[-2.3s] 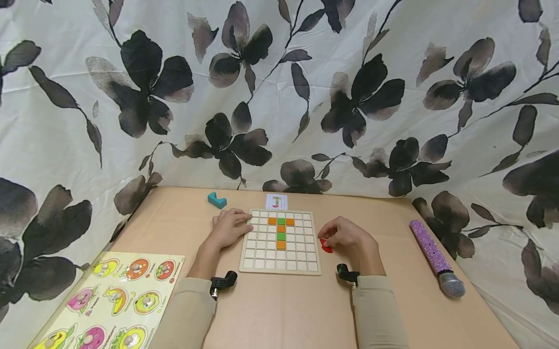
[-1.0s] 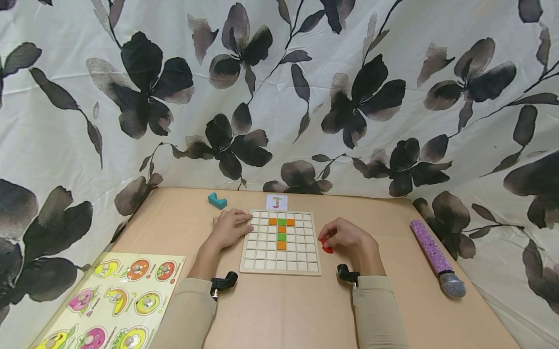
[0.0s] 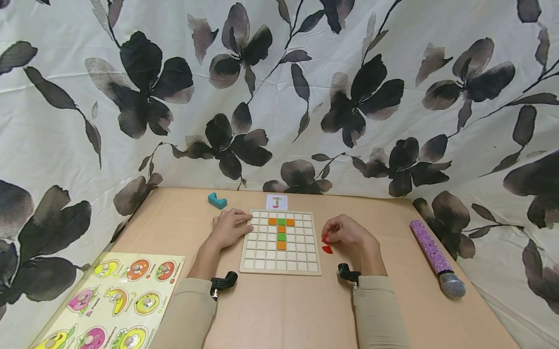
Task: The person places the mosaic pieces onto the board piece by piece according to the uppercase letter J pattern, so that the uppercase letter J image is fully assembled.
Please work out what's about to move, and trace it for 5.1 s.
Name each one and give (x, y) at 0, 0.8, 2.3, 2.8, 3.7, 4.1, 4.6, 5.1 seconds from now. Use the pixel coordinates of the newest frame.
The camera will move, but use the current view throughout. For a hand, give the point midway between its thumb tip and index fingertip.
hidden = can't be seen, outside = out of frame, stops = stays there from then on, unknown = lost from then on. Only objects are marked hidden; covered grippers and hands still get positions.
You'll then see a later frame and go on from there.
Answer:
red quarter-circle mosaic piece: (325, 238) (322, 231) (298, 234) (289, 243) (283, 250) (283, 252) stops
right hand: (324, 240) (321, 233) (296, 237) (287, 244) (282, 253) stops

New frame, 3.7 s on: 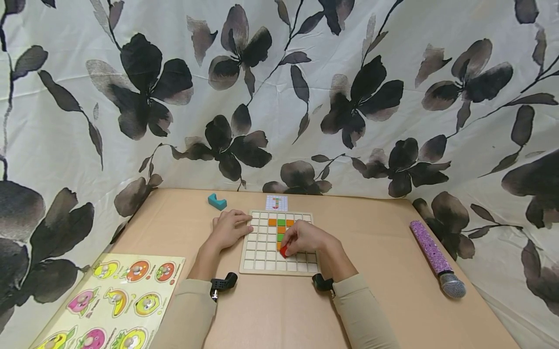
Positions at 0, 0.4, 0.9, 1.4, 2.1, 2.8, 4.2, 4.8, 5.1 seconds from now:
right hand: (282, 254) (281, 255) (280, 257) (280, 257) (278, 257) (284, 242) (308, 239) (320, 247) (322, 250)

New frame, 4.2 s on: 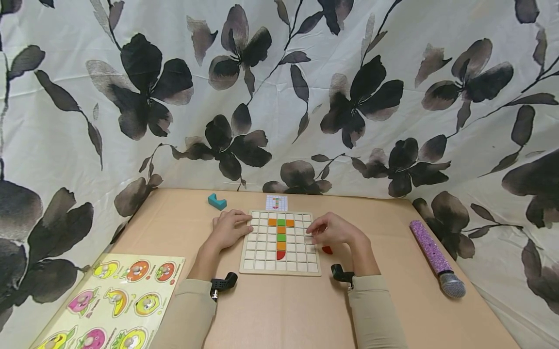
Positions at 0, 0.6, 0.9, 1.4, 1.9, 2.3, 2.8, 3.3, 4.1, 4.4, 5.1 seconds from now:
red quarter-circle mosaic piece: (328, 250) (328, 250) (328, 250) (325, 247) (324, 246) (325, 246) (324, 246) (322, 241) (306, 231) (300, 230) (291, 232)
right hand: (308, 239) (320, 247) (322, 250) (322, 250) (322, 251) (323, 250) (324, 250) (320, 244) (303, 230) (297, 230) (288, 231)

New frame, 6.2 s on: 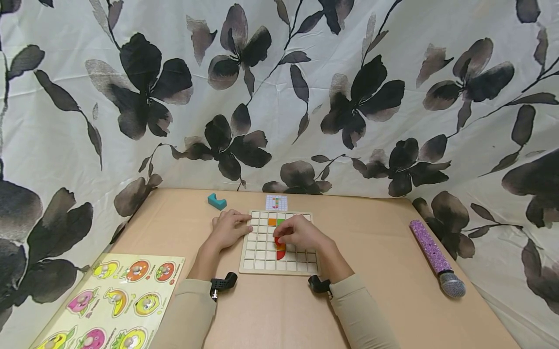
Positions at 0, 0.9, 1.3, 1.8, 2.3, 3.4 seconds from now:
red quarter-circle mosaic piece: (277, 240) (272, 250) (272, 253) stops
right hand: (274, 241) (268, 250) (267, 253) (267, 254) (268, 256) (266, 259)

